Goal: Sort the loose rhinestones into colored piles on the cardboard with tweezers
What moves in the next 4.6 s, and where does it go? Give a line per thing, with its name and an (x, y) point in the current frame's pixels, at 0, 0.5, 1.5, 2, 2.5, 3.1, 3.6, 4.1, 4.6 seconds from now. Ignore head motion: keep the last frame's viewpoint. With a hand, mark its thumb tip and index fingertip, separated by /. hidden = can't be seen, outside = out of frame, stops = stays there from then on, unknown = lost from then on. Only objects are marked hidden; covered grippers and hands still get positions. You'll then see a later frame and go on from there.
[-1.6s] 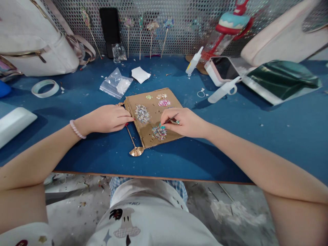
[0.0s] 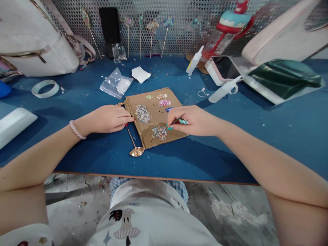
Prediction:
thin metal tweezers: (174, 121) (174, 122) (173, 122) (174, 122) (174, 122) (174, 122) (180, 112) (186, 99) (178, 118)
right hand: (168, 127)/(171, 129) (169, 126)/(171, 130) (168, 127)/(171, 130) (169, 126)/(171, 130) (169, 126)/(171, 130) (169, 126)/(171, 130) (172, 117)/(174, 120) (180, 105)/(180, 105) (172, 123)/(175, 125)

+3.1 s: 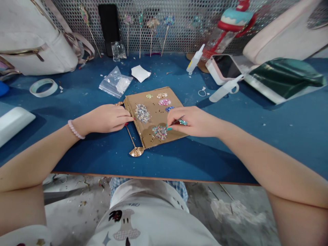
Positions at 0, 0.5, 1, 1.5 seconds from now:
thin metal tweezers: (174, 122) (181, 112) (187, 98) (179, 118)
right hand: (170, 126)/(171, 130) (173, 117)/(174, 120) (180, 104)/(180, 105) (172, 123)/(175, 125)

